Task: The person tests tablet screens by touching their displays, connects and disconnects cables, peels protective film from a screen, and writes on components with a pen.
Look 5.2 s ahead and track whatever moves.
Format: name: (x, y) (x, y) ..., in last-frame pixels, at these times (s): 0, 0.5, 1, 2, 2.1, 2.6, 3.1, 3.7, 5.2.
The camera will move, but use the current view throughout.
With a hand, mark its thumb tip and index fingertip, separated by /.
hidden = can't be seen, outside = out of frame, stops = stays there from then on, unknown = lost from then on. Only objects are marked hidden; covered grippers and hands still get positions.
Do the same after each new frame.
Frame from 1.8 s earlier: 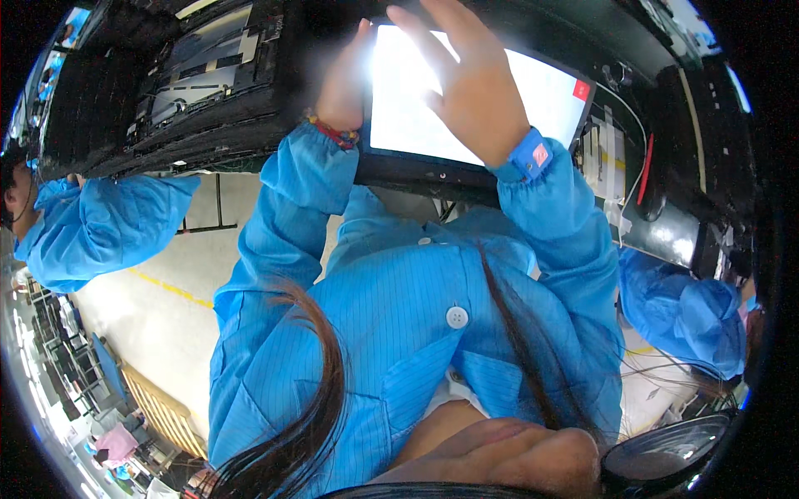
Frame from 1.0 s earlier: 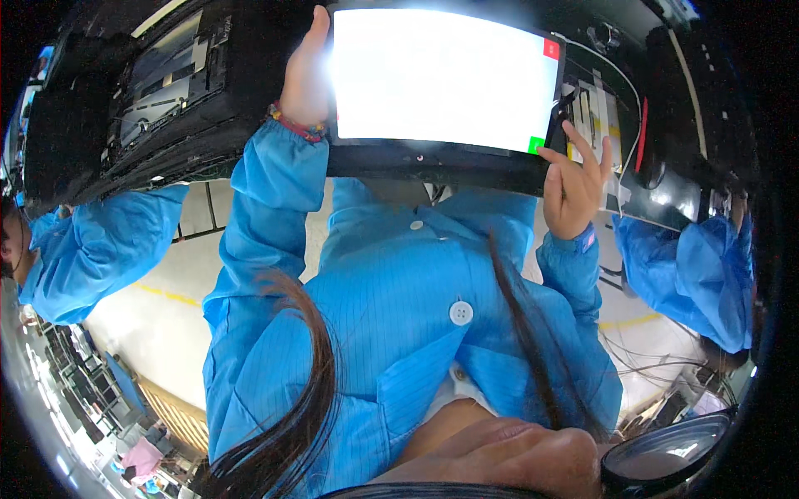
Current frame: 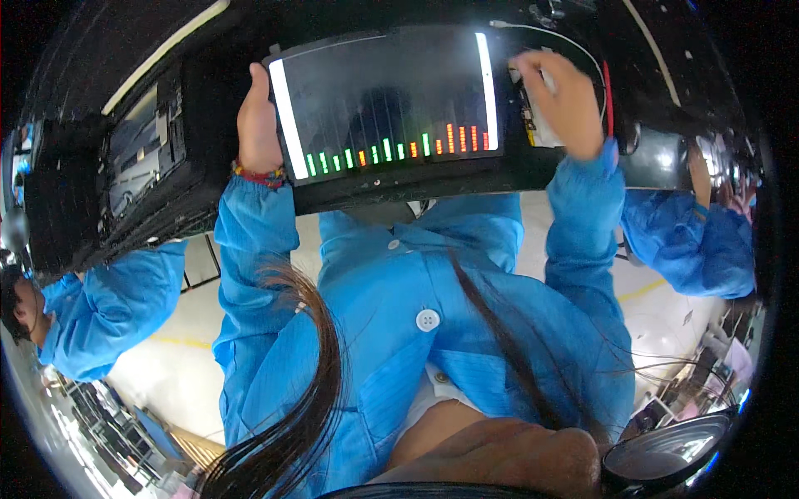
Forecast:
tablet screen assembly: (387, 104) (374, 103) (359, 104) (362, 104) (363, 98) (387, 89) (389, 86) (381, 92) (363, 93)
left hand: (256, 70)/(297, 67) (250, 69)/(297, 61) (242, 71)/(284, 62) (241, 68)/(284, 55) (241, 67)/(285, 53) (259, 63)/(300, 55) (260, 62)/(302, 56) (254, 64)/(300, 50) (244, 64)/(287, 49)
right hand: (521, 70)/(516, 59) (512, 59)/(505, 43) (504, 99)/(501, 82) (503, 95)/(500, 82) (499, 90)/(496, 78) (617, 110)/(623, 95) (622, 110)/(626, 95) (502, 90)/(501, 71) (496, 78)/(494, 76)

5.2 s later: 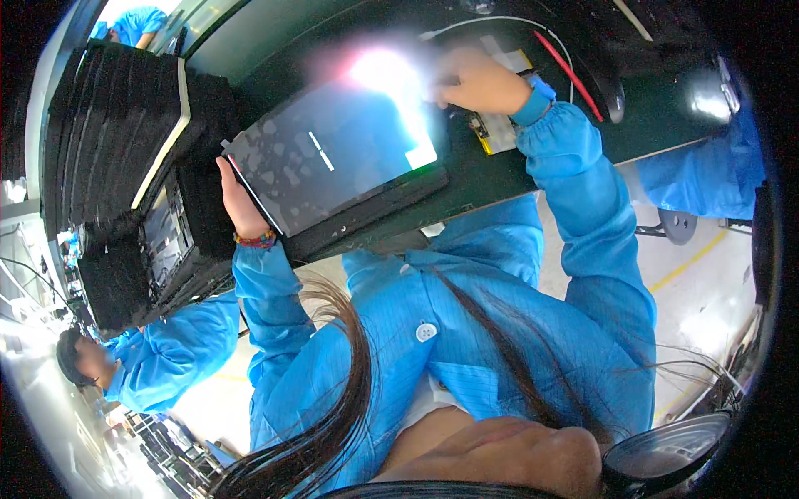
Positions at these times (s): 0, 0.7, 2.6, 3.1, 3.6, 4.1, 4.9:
tablet screen assembly: (327, 150) (341, 139) (343, 144) (343, 145) (334, 151) stops
white charging cable: (524, 21) (524, 21) (524, 21) (538, 21) (537, 43) (548, 49) (542, 47)
left hand: (221, 158)/(251, 133) (232, 149)/(263, 132) (235, 151)/(263, 131) (236, 150)/(265, 133) (227, 157)/(259, 132) unknown
right hand: (427, 98)/(431, 94) (590, 70)/(598, 58) (422, 108)/(414, 81) (426, 39)/(422, 29) (438, 89)/(436, 84) (438, 107)/(440, 92) (434, 110)/(432, 104)

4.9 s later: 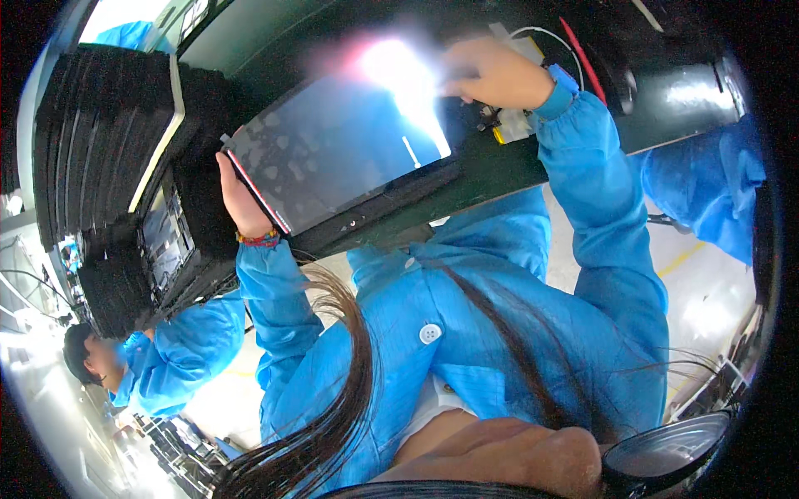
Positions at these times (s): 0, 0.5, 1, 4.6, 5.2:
white charging cable: (552, 34) (538, 38) (531, 42) (489, 21) (489, 21)
right hand: (445, 97)/(442, 91) (447, 103)/(446, 81) (453, 93)/(445, 73) (441, 94)/(427, 22) (475, 83)/(455, 36)

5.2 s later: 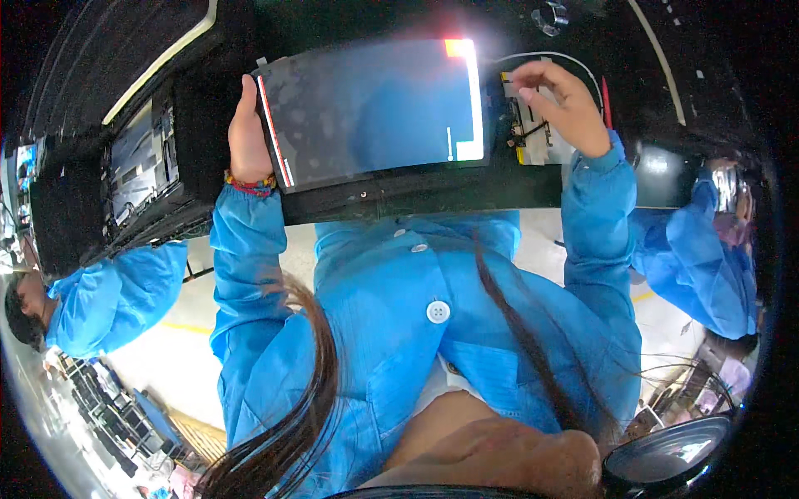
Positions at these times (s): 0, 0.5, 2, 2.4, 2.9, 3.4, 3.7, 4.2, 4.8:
tablet screen assembly: (371, 112) (375, 108) (379, 106) (376, 123) (395, 184) (381, 138) (379, 135) (370, 14) outside
red pen: (607, 104) (607, 104) (607, 104) (607, 104) (607, 104) (605, 107) (604, 108) (577, 31) outside
short black connector cable: (531, 132) (531, 132) (535, 125) (536, 93) (537, 111) (537, 129) stops
left hand: (247, 80)/(289, 67) (252, 77)/(289, 68) (251, 76)/(290, 67) (266, 117)/(264, 86) (317, 269)/(336, 267) (287, 193)/(307, 159) (406, 186)/(427, 160) (386, 49)/(405, 26) outside
right hand: (521, 105)/(518, 58) (541, 77)/(536, 70) (513, 104)/(520, 85) (543, 86)/(560, 73) (498, 142)/(500, 78) (583, 82)/(586, 67) (606, 104)/(608, 83) outside/(488, 3) outside

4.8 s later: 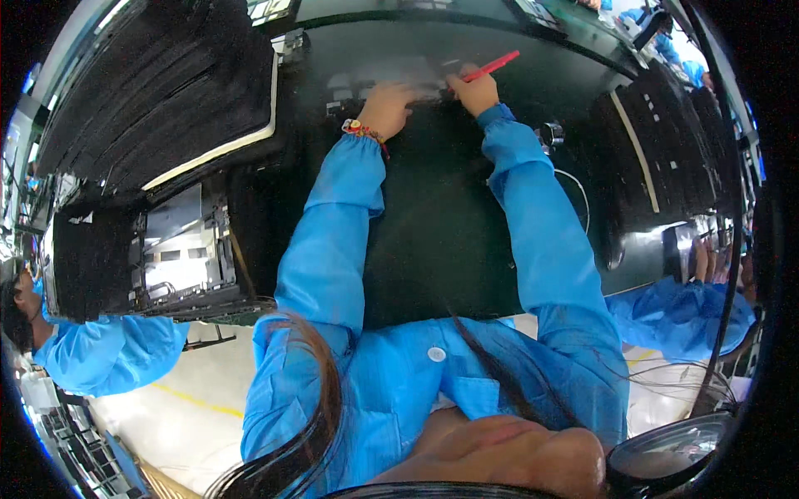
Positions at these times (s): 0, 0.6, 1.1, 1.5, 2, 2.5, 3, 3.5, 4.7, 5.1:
tablet screen assembly: (390, 90) (385, 61) (358, 52) (358, 52) (358, 52) (358, 52) hidden hidden hidden hidden
tablet screen assembly: (185, 247) (185, 247) (185, 247) (185, 247) (185, 247) (166, 245) (217, 252) (415, 253) (419, 320) (434, 324)
red pen: (491, 66) (533, 82) (574, 184) stops
left hand: (408, 112)/(422, 95) (393, 74)/(409, 61) (432, 97)/(452, 78) (439, 185)/(458, 167) (225, 301)/(204, 266) (198, 298)/(179, 272) (167, 376)/(124, 359) (317, 280)/(312, 245) (354, 354)/(361, 353) (366, 357)/(373, 357)
right hand: (446, 80)/(457, 84) (475, 76)/(487, 74) (573, 142)/(560, 116) (537, 122)/(538, 93) (250, 233)/(251, 237) (200, 238)/(217, 235) (300, 239)/(281, 220) (515, 247)/(498, 234) (523, 270)/(517, 245) (497, 335)/(486, 295)

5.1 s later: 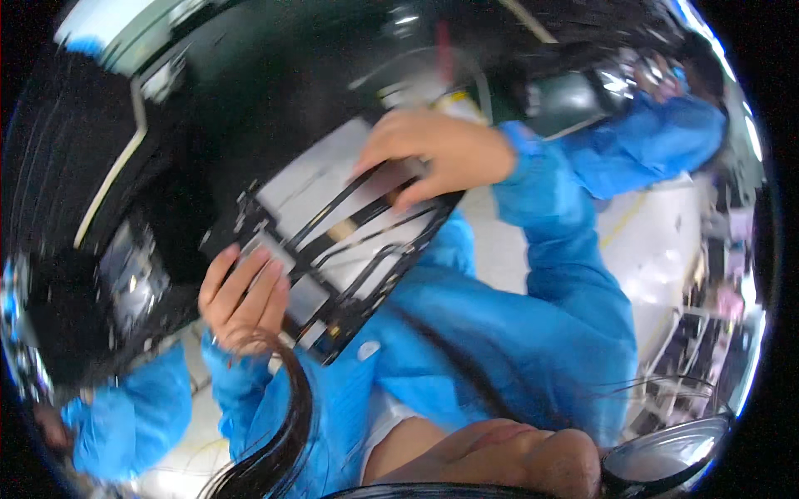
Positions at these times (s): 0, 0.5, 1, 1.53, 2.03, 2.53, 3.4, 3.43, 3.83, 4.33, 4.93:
tablet screen assembly: (337, 231) (319, 227) (289, 160) (305, 168) (290, 170) (288, 174) (277, 187) stops
short black connector cable: (420, 121) (420, 121) (420, 121) (420, 121) (427, 122) (410, 98) (431, 107) (430, 107) (410, 101) (408, 110) (412, 111)
left hand: (277, 288)/(278, 283) (218, 248)/(224, 244) (209, 190)/(216, 183) (255, 179)/(232, 171) (391, 174)/(391, 152) (391, 174)/(389, 155) (415, 137)/(410, 119) (417, 132)/(412, 114) (390, 125)/(386, 117) (395, 131)/(387, 126) (387, 131)/(379, 129)
right hand: (403, 210)/(362, 171) (428, 138)/(361, 63) (382, 84)/(377, 80) (379, 94)/(376, 91) (445, 131)/(431, 115) (402, 91)/(400, 81) (424, 106)/(415, 108) (425, 108)/(415, 110) (403, 108)/(385, 101) (403, 117)/(398, 109) (402, 110)/(398, 105)

